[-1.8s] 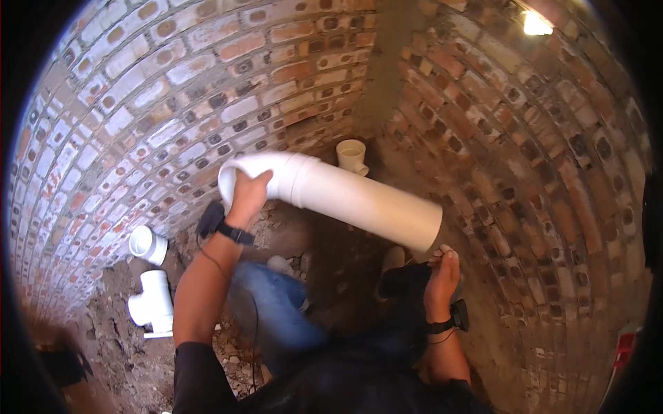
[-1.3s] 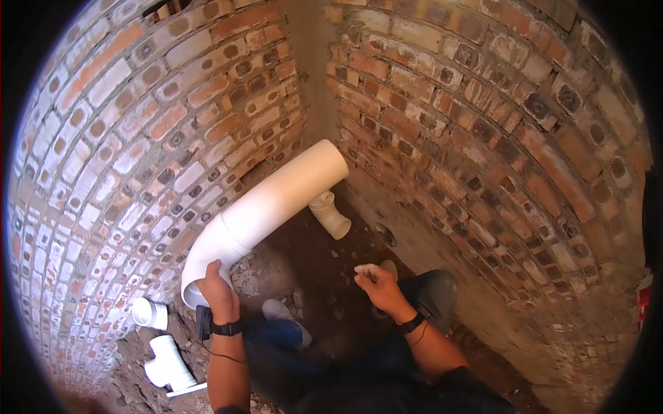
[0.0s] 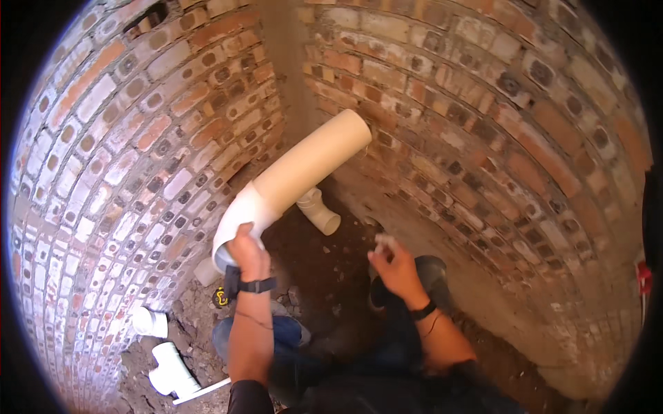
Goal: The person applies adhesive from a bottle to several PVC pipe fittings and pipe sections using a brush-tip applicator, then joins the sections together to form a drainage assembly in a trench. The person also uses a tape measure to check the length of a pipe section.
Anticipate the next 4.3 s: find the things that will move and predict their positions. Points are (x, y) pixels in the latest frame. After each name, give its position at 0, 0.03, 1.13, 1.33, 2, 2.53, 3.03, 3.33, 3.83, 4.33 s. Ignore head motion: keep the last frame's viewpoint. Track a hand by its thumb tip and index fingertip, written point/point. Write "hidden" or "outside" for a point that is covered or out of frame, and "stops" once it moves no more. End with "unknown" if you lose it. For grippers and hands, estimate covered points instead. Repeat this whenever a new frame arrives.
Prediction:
long white PVC pipe with elbow: (285, 181) (285, 186) (321, 224) (323, 239) (330, 270) (346, 265) (364, 249) (367, 242) (363, 240) (360, 240)
left hand: (249, 217)/(246, 210) (246, 224)/(244, 216) (268, 252)/(282, 248) (277, 271)/(293, 267) (295, 285)/(303, 295) (312, 279)/(307, 278) (344, 241)/(341, 242) (352, 232)/(348, 236) (347, 235)/(343, 232) (341, 239)/(338, 239)
right hand: (372, 252)/(379, 238) (377, 246)/(388, 227) (441, 269)/(452, 253) (363, 246)/(380, 226) (347, 243)/(342, 244) (360, 240)/(362, 245) (378, 250)/(378, 253) (362, 253)/(362, 256) (362, 243)/(363, 247) (363, 236)/(365, 242)

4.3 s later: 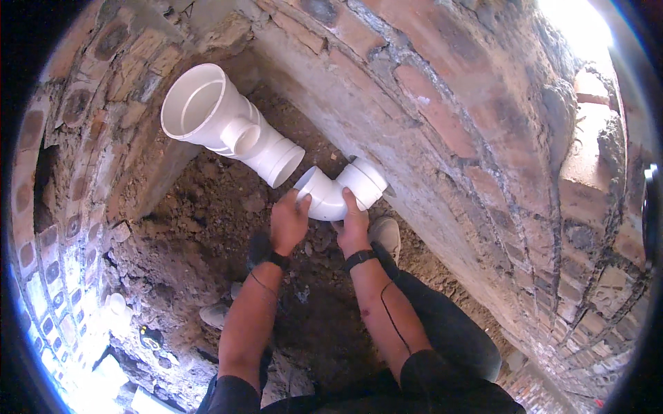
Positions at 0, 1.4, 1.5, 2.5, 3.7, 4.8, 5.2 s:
white PVC branch fitting with bend: (230, 126) (230, 126) (230, 126) (229, 124) (214, 120) (220, 121) (223, 119)
left hand: (308, 195)/(300, 189) (274, 176)/(245, 178) (274, 170)/(245, 175) (281, 151)/(246, 159) (208, 144)/(200, 138) (210, 139)/(205, 130) (210, 140)/(204, 132)

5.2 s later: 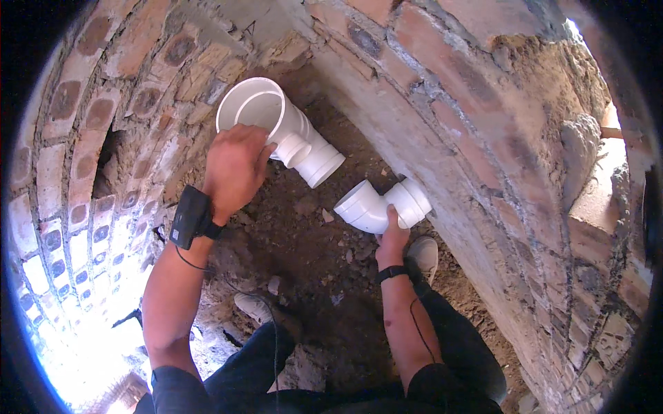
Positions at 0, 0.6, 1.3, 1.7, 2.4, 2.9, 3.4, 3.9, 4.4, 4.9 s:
long white PVC pipe with elbow: (383, 208) (382, 207) (383, 207) (383, 209) (386, 210) (379, 212) (371, 215) (362, 218) stops
left hand: (270, 146)/(264, 138) (275, 139)/(271, 130) (270, 146)/(264, 139) (271, 145)/(264, 133) (241, 262)/(230, 223) outside (331, 348)/(319, 326) (346, 350)/(338, 334) (346, 354)/(332, 334) (319, 359)/(304, 346)
right hand: (391, 204)/(395, 204) (391, 202)/(394, 204) (389, 203)/(394, 206) (391, 202)/(393, 206) (376, 223)/(371, 222) (288, 277)/(287, 246) (287, 313)/(278, 279) (354, 285)/(341, 269) (334, 320)/(328, 297) (282, 338)/(278, 319)

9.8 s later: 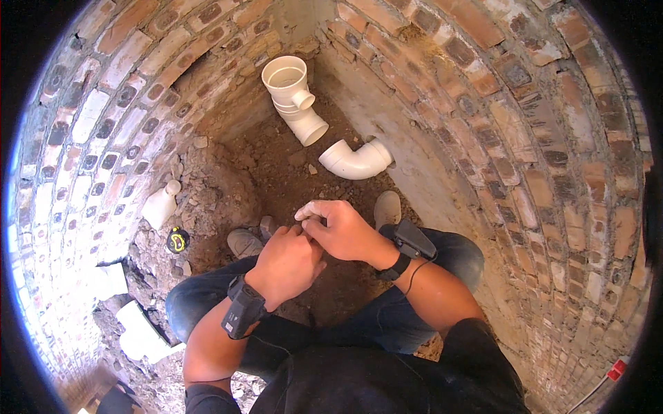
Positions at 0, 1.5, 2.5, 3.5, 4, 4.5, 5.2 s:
short white PVC pipe section: outside outside outside outside outside outside (132, 287)
left hand: (320, 264)/(314, 246) (307, 222)/(299, 199) (138, 286)/(131, 276) (198, 313)/(192, 306) (208, 371)/(203, 367) (204, 413)/outside (123, 297)/(128, 274)
right hand: (308, 221)/(302, 214) (329, 180)/(313, 172) (322, 179)/(321, 193) (361, 209)/(355, 191) (315, 191)/(308, 182) (292, 180)/(287, 176) (314, 192)/(308, 185)

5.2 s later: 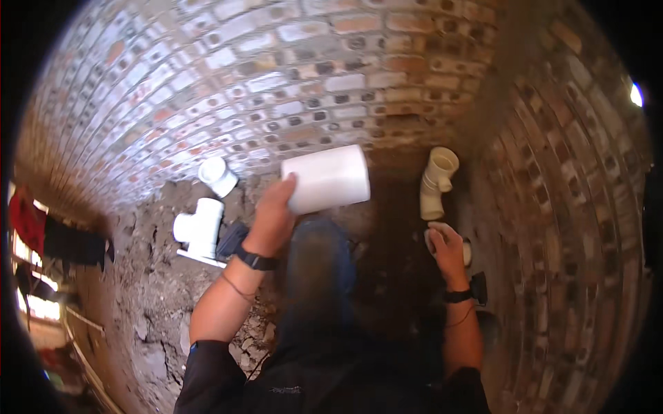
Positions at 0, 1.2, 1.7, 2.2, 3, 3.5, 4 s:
short white PVC pipe section: (326, 179) (384, 154) (381, 166) (423, 202) (443, 215) (446, 216) (447, 222)
yellow and black tape measure: hidden (302, 208) (359, 214) (466, 225) (471, 245) (470, 245) (467, 249)
left hand: (295, 180)/(306, 176) (394, 151)/(385, 142) (394, 161)/(377, 140) (421, 193)/(420, 195) (434, 224)/(420, 216) (430, 220)/(427, 210) (427, 223)/(432, 212)
right hand: (434, 230)/(431, 225) (306, 215)/(302, 196) (373, 248)/(381, 245) (487, 229)/(468, 216) (462, 250)/(464, 236) (466, 242)/(473, 242) (464, 245)/(470, 246)

